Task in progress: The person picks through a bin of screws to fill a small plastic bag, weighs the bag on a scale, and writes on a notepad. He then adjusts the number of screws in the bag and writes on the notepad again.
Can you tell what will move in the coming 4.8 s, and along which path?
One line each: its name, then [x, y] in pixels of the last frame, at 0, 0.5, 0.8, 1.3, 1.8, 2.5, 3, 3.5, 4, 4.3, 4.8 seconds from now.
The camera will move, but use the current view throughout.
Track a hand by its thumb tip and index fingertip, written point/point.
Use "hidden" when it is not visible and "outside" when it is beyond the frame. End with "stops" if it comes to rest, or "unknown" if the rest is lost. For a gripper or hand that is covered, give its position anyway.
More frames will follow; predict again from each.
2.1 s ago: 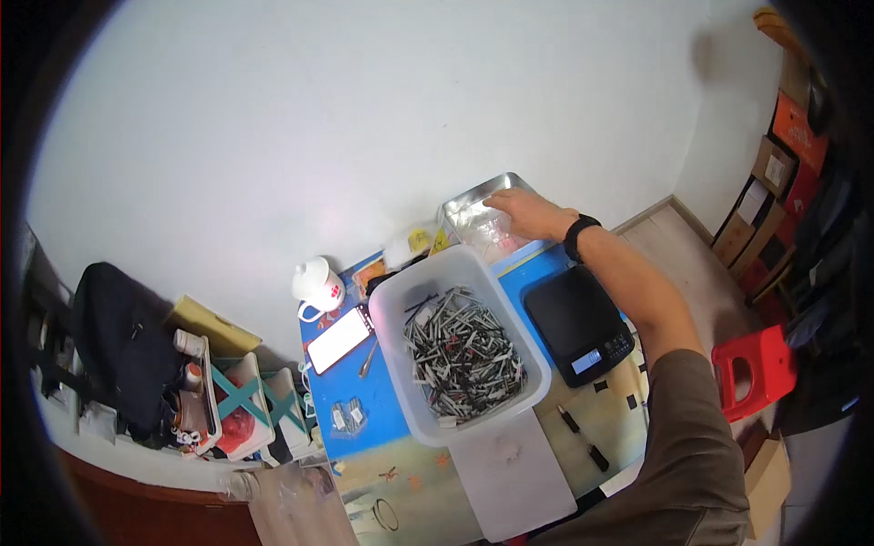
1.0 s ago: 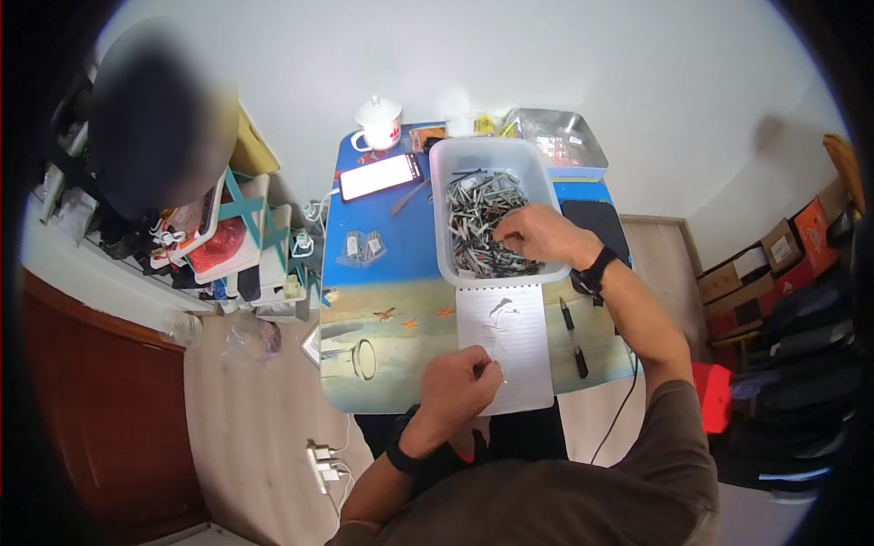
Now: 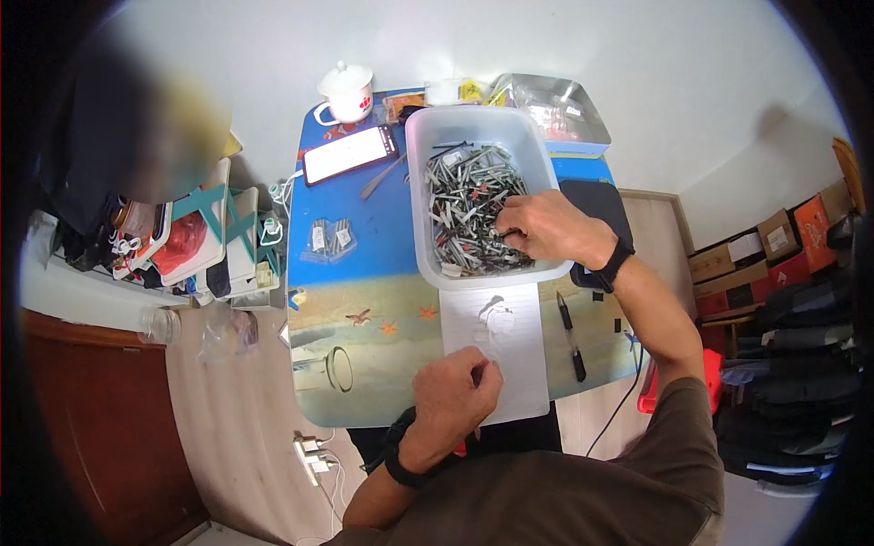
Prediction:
small clear zip bag: [492, 360] [491, 361] [491, 361] [490, 367] [487, 360] [485, 371] [506, 369] [523, 372] [527, 378] [526, 375] [508, 371]
silver screw: hidden hidden hidden [534, 212] [529, 222] [541, 313] [546, 381] [537, 370] [542, 382] [543, 375] hidden
left hand: [490, 364]/[482, 371] [483, 363]/[478, 368] [483, 362]/[478, 368] [480, 361]/[475, 367] [481, 366]/[476, 371] [477, 368]/[475, 383] [500, 365]/[494, 380] [520, 363]/[511, 378] [520, 368]/[512, 378] [518, 368]/[510, 378] [502, 371]/[497, 384]
right hand: [517, 238]/[512, 232] [521, 236]/[521, 231] [515, 234]/[514, 232] [531, 226]/[530, 220] [539, 224]/[528, 224] outside [547, 377]/[555, 370] [546, 372]/[553, 367] [544, 383]/[547, 376] [544, 382]/[546, 369] [553, 245]/[546, 238]

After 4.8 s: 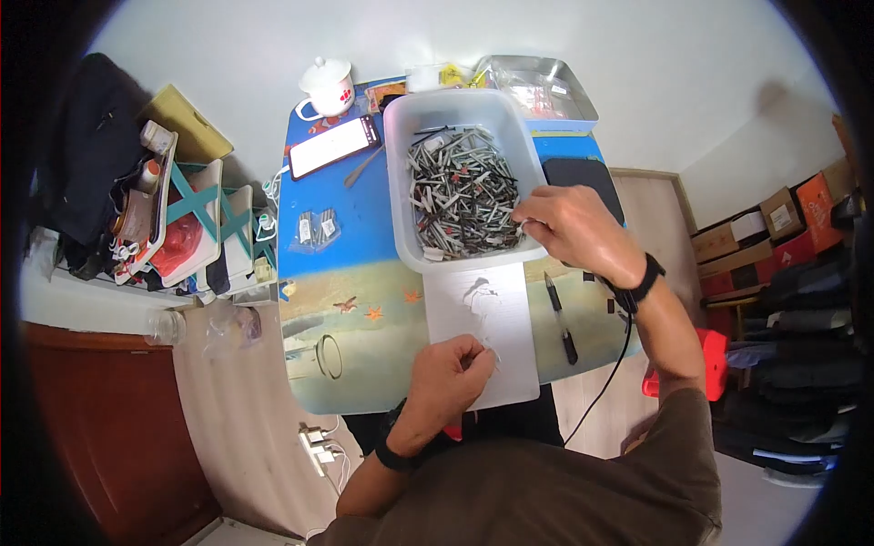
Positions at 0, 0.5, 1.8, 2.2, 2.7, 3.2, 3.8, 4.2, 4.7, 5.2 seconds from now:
silver screw: hidden hidden hidden hidden hidden hidden [475, 153] [508, 191] [497, 366] [501, 351]
right hand: [533, 224]/[526, 217] [508, 213]/[498, 210] [518, 225]/[515, 220] [490, 194]/[489, 185] [499, 190]/[492, 184] [481, 167]/[471, 158] [474, 158]/[467, 155] [512, 190]/[506, 189] [514, 370]/[511, 363] [525, 358]/[517, 348]

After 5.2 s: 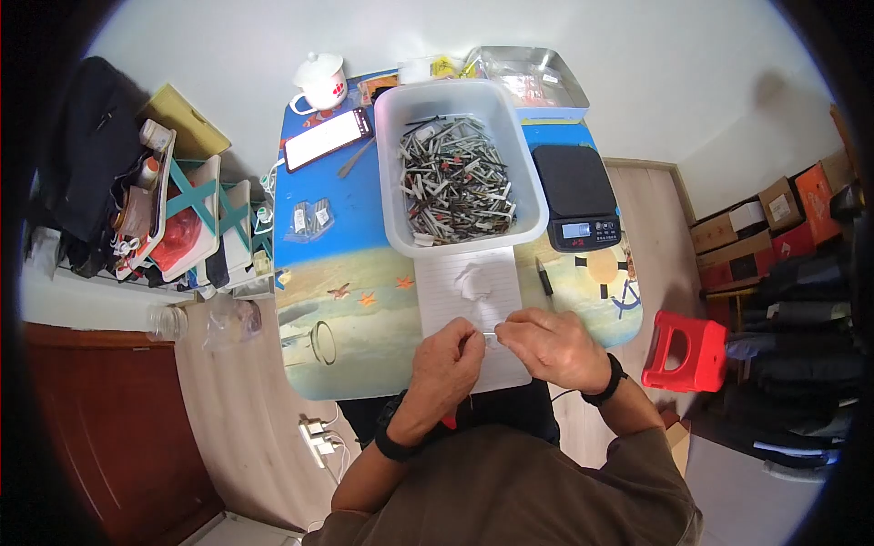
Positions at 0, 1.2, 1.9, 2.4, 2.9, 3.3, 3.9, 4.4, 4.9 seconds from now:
small clear zip bag: [488, 340] [477, 361] [473, 359] [480, 360] [472, 352] [470, 341] [478, 344] [486, 348] [486, 344]
silver screw: hidden hidden hidden hidden [478, 191] [489, 254] [484, 336] stops
left hand: [477, 336]/[475, 342] [470, 354]/[465, 362] [469, 360]/[464, 366] [473, 353]/[471, 360] [463, 346]/[464, 356] [462, 341]/[462, 355] [469, 335]/[469, 348] [476, 337]/[471, 348] [479, 341]/[476, 348]
right hand: [513, 341]/[505, 330] [470, 211]/[463, 204] [485, 179]/[479, 172] [475, 220]/[471, 214] [487, 194]/[479, 190] [513, 252]/[511, 247] [509, 341]/[506, 338] [507, 345]/[503, 343] [497, 336]/[493, 326]

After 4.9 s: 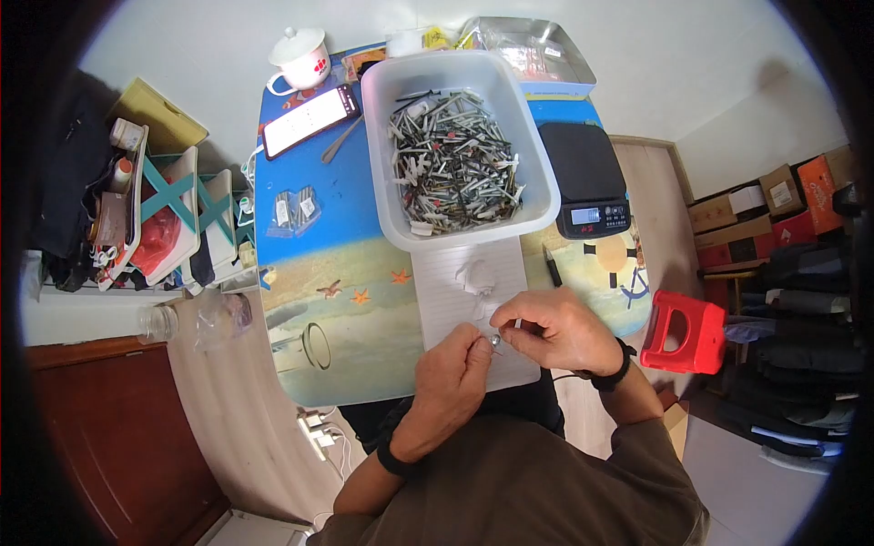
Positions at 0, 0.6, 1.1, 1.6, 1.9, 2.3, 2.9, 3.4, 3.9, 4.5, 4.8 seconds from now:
small clear zip bag: [494, 344] [481, 341] stops
silver screw: hidden hidden hidden hidden hidden [491, 165] [484, 342] [481, 337] [478, 335] hidden hidden
left hand: [486, 341]/[482, 348] [475, 344]/[471, 349] [469, 346]/[462, 352] [469, 345]/[465, 351] [466, 345]/[460, 351] [465, 341]/[459, 348] [468, 338]/[465, 350] stops
right hand: [506, 336]/[503, 326] [490, 340]/[486, 331] [496, 339]/[499, 333] [492, 184]/[483, 177] [494, 185]/[489, 179] [493, 177]/[493, 166] [507, 345]/[499, 339] [495, 338]/[489, 331] [494, 341]/[481, 330] [491, 343]/[482, 327] [516, 236]/[508, 231]

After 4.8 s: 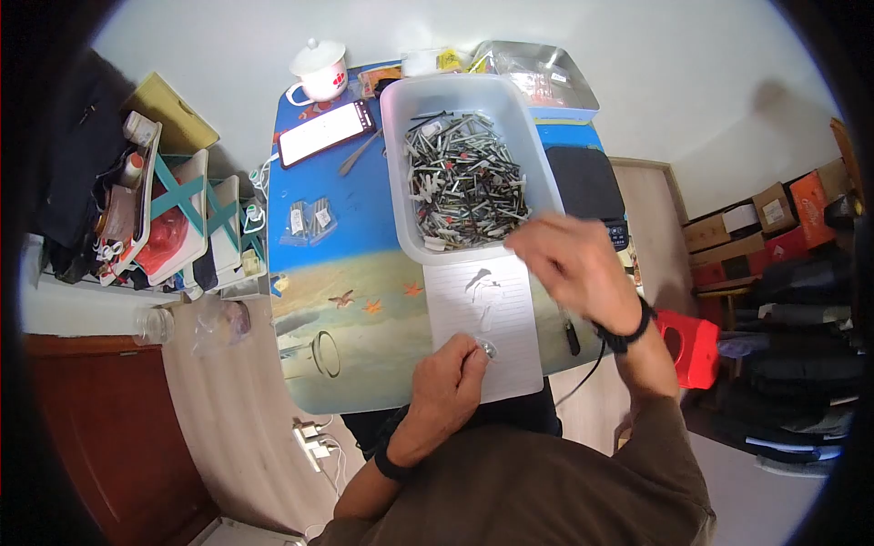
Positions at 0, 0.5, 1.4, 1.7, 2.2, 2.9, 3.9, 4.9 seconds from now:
small clear zip bag: [488, 349] [485, 359] [490, 355] [490, 357] [488, 355] [495, 364] [491, 445] [475, 373]
left hand: [482, 352]/[478, 358] [477, 360]/[473, 363] [480, 354]/[476, 360] [483, 353]/[479, 362] [480, 352]/[477, 362] [491, 380]/[486, 344] [475, 438]/[487, 435] [453, 375]/[460, 365]
right hand: [528, 252]/[521, 247] [493, 205]/[489, 202] [508, 354]/[507, 350] [496, 345]/[493, 336] [496, 344]/[494, 337] [513, 349]/[515, 352] [503, 450]/[498, 443] [521, 200]/[510, 194]

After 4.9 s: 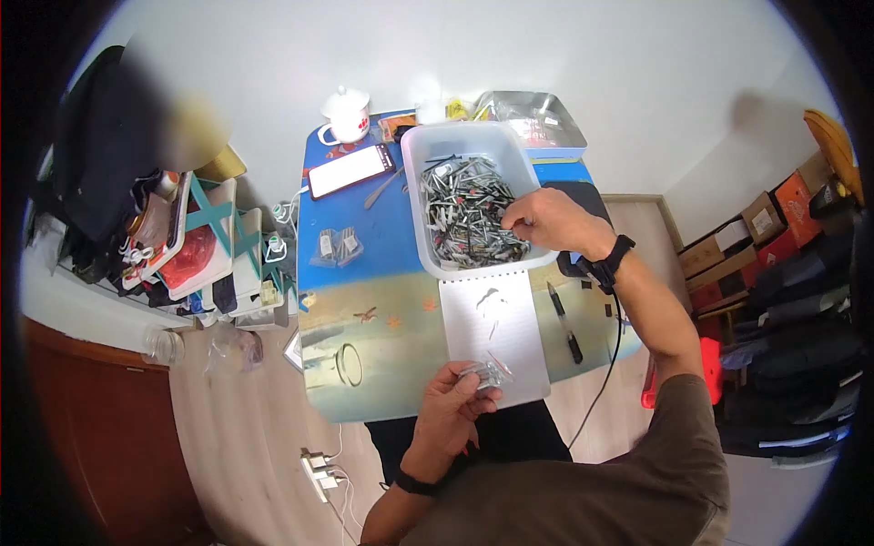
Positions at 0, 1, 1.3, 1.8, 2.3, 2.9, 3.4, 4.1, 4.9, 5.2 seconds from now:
small clear zip bag: [488, 374] [491, 356] [491, 356] [487, 351] [489, 349] [489, 352] [493, 366] [512, 377] [508, 371] [506, 372]
silver screw: hidden hidden hidden [504, 272] [504, 337] [510, 324] [530, 376] [516, 368] [509, 369] hidden
left hand: [468, 376]/[474, 367] [471, 361]/[475, 352] [470, 359]/[474, 352] [468, 355]/[472, 349] [468, 355]/[473, 345] [470, 356]/[475, 347] [477, 364]/[487, 358] [507, 386]/[494, 364] [501, 373]/[493, 371] [493, 372]/[489, 378]
right hand: [521, 226]/[512, 222] [502, 236]/[509, 233] [509, 230]/[509, 228] [515, 274]/[512, 267] [519, 335]/[514, 331] [521, 320]/[509, 321] [529, 365]/[507, 347] [522, 370]/[517, 371] [516, 365]/[510, 363] [520, 368]/[508, 352]

